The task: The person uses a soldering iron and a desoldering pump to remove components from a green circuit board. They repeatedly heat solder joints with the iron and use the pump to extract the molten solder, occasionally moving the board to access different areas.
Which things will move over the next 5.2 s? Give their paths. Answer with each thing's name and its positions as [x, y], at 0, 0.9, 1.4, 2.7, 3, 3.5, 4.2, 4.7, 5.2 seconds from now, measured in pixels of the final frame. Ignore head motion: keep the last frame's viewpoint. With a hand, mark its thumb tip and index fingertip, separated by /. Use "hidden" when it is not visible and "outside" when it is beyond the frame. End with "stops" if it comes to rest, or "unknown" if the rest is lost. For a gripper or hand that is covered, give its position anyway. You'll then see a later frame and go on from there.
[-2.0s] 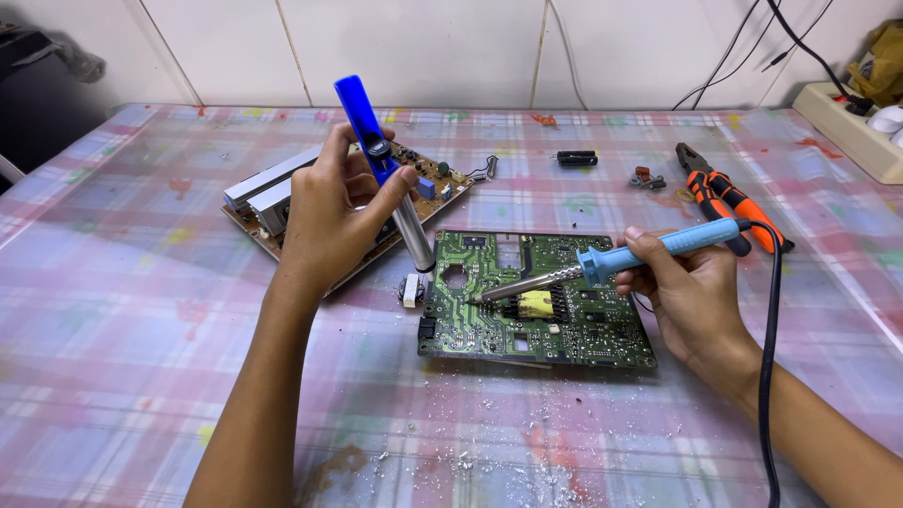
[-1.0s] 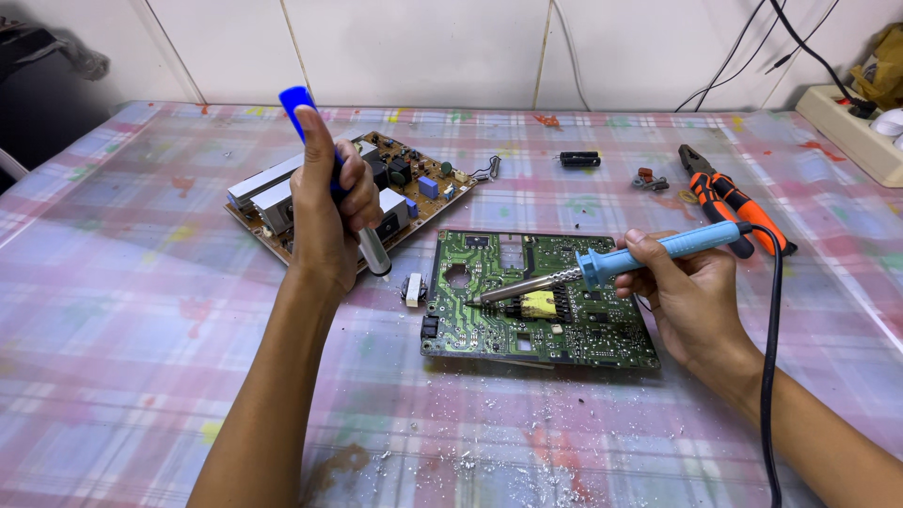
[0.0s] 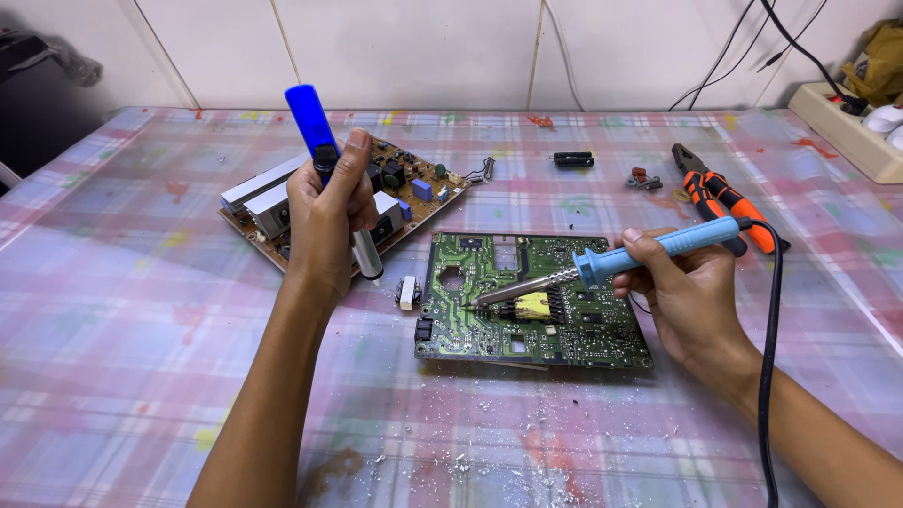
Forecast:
blue and silver desoldering pump: [336, 183] [335, 183] [335, 183] [412, 208] [452, 252] [438, 258] [434, 211] [430, 193] [438, 212]
light blue soldering iron: [607, 264] [605, 265] [605, 265] [643, 279] [721, 243] [690, 283] [687, 272] [653, 273] [632, 296]
green circuit board: [531, 301] [531, 301] [531, 301] [531, 301] [531, 301] [530, 299] [543, 274] [542, 266] [542, 266]
left hand: [362, 134]/[339, 184] [367, 140]/[349, 178] [368, 142]/[352, 178] [438, 225]/[436, 194] [454, 286]/[469, 252] [457, 278]/[464, 170] [457, 224]/[449, 194] [457, 213]/[440, 185] [465, 229]/[452, 201]
right hand: [631, 235]/[627, 250] [629, 238]/[623, 251] [626, 238]/[621, 249] [657, 242]/[652, 267] [746, 199]/[736, 231] [691, 244]/[688, 271] [687, 230]/[682, 257] [661, 249]/[660, 262] [630, 270]/[636, 291]

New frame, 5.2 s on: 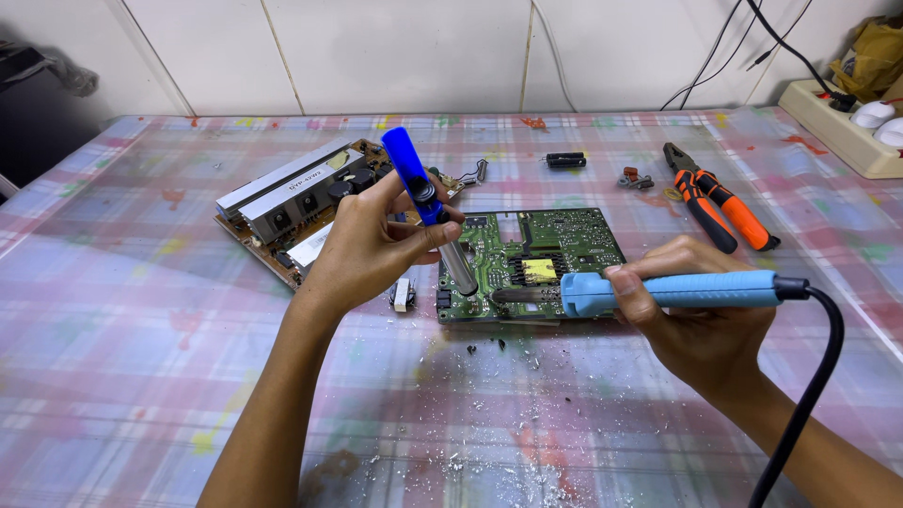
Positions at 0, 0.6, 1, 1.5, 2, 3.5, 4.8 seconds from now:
blue and silver desoldering pump: [430, 213] [429, 215] [431, 217] [429, 216] [431, 215] [430, 218] [447, 224]
light blue soldering iron: [621, 292] [595, 352] [577, 385] [582, 379] [593, 359] [579, 388] [640, 296]
left hand: [457, 230]/[444, 203] [452, 228]/[442, 205] [453, 224]/[443, 207] [454, 218]/[436, 207] [452, 217]/[435, 209] [455, 221]/[434, 212] [468, 230]/[460, 214]
right hand: [618, 267]/[625, 288] [587, 337]/[601, 352] [566, 390]/[584, 391] [576, 383]/[586, 382] [592, 341]/[595, 359] [572, 386]/[580, 393] [643, 264]/[662, 297]

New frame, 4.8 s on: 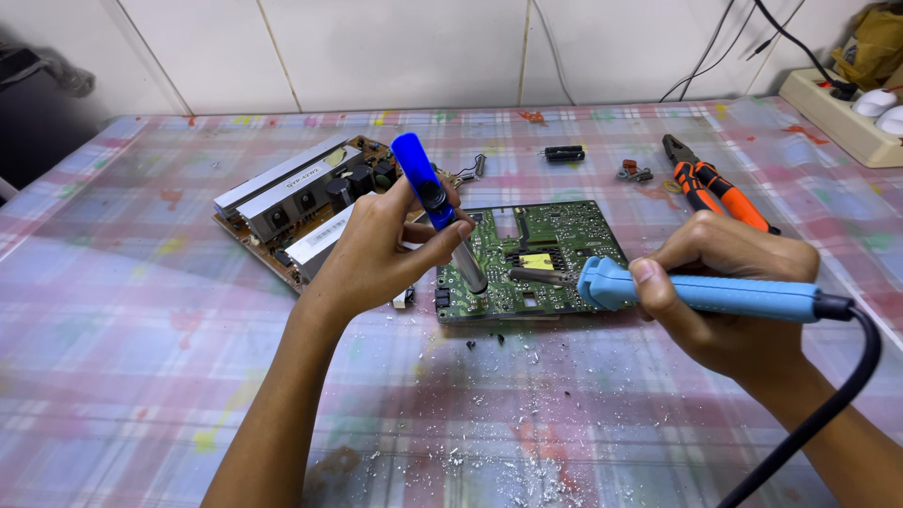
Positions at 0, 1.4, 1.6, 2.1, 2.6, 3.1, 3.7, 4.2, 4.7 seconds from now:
blue and silver desoldering pump: [443, 219] [438, 220] [435, 220] [406, 193] [357, 186] [363, 188] [427, 209] [440, 215] [441, 214]
light blue soldering iron: [638, 288] [620, 300] [620, 303] [614, 313] [606, 341] [619, 290] [596, 320] [616, 306] [618, 279]
left hand: [464, 225]/[457, 208] [457, 227]/[453, 203] [459, 225]/[451, 207] [422, 191]/[415, 174] [355, 136]/[356, 218] [357, 168]/[339, 159] [450, 225]/[431, 181] [461, 231]/[445, 179] [463, 230]/[448, 178]
right hand: [640, 256]/[659, 289] [618, 272]/[637, 307] [613, 287]/[635, 307] [605, 299]/[626, 316] [588, 355]/[597, 347] [609, 276]/[634, 297] [589, 335]/[598, 331] [604, 326]/[618, 308] [614, 270]/[613, 267]

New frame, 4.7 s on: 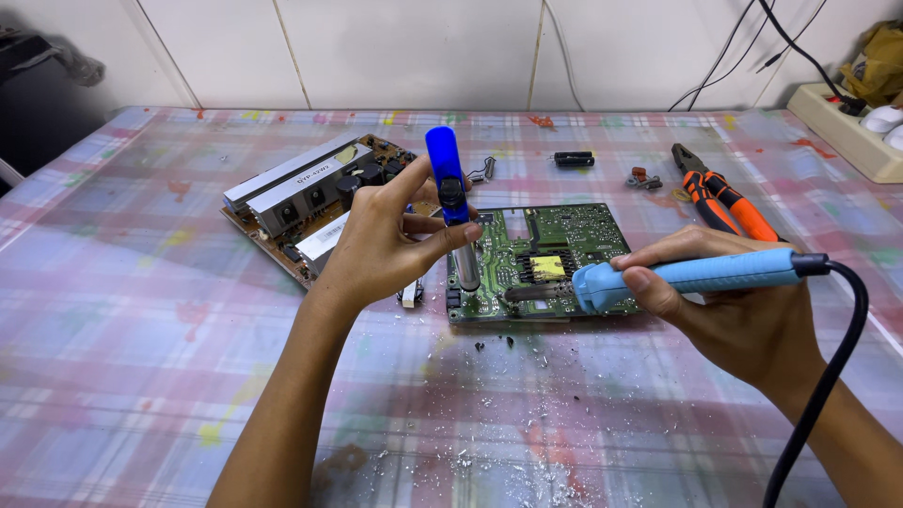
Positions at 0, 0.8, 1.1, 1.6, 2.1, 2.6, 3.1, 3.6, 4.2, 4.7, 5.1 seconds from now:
light blue soldering iron: [632, 284] [637, 273] [639, 277] [633, 282] [637, 283] [634, 285] [633, 286] [639, 281] [638, 293] [642, 281] [664, 267]
left hand: [477, 230]/[463, 178] [474, 234]/[457, 195] [474, 235]/[456, 196] [474, 234]/[458, 194] [472, 234]/[459, 197] [474, 234]/[461, 194] [474, 234]/[459, 196] [472, 233]/[454, 195] [470, 233]/[457, 192] [479, 239]/[461, 206] [484, 246]/[470, 204]
right hand: [629, 275]/[627, 272] [636, 260]/[631, 271] [636, 261]/[638, 278] [629, 261]/[628, 278] [634, 264]/[636, 281] [631, 269]/[632, 279] [626, 269]/[632, 287] [633, 274]/[639, 289] [632, 281]/[646, 292] [639, 265]/[643, 284] [659, 246]/[661, 261]

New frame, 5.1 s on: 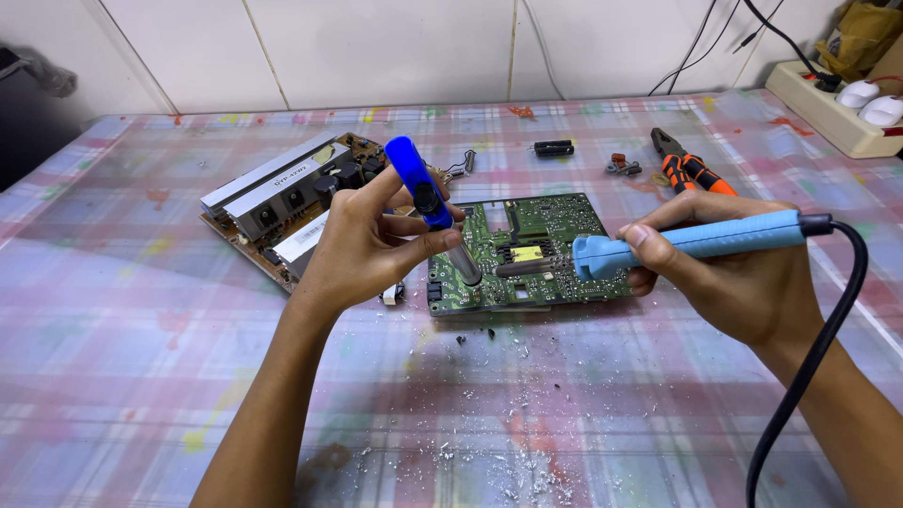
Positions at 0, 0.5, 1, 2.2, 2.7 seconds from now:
blue and silver desoldering pump: [437, 216] [441, 217] [433, 215] [407, 186] [342, 185]
light blue soldering iron: [635, 251] [633, 250] [613, 262] [600, 279] [594, 285]
left hand: [457, 239]/[441, 198] [463, 243]/[447, 197] [453, 233]/[441, 185] [433, 187]/[416, 172] [324, 133]/[350, 210]
right hand: [629, 231]/[632, 246] [629, 232]/[632, 247] [612, 245]/[616, 268] [592, 261]/[599, 280] [589, 275]/[595, 285]

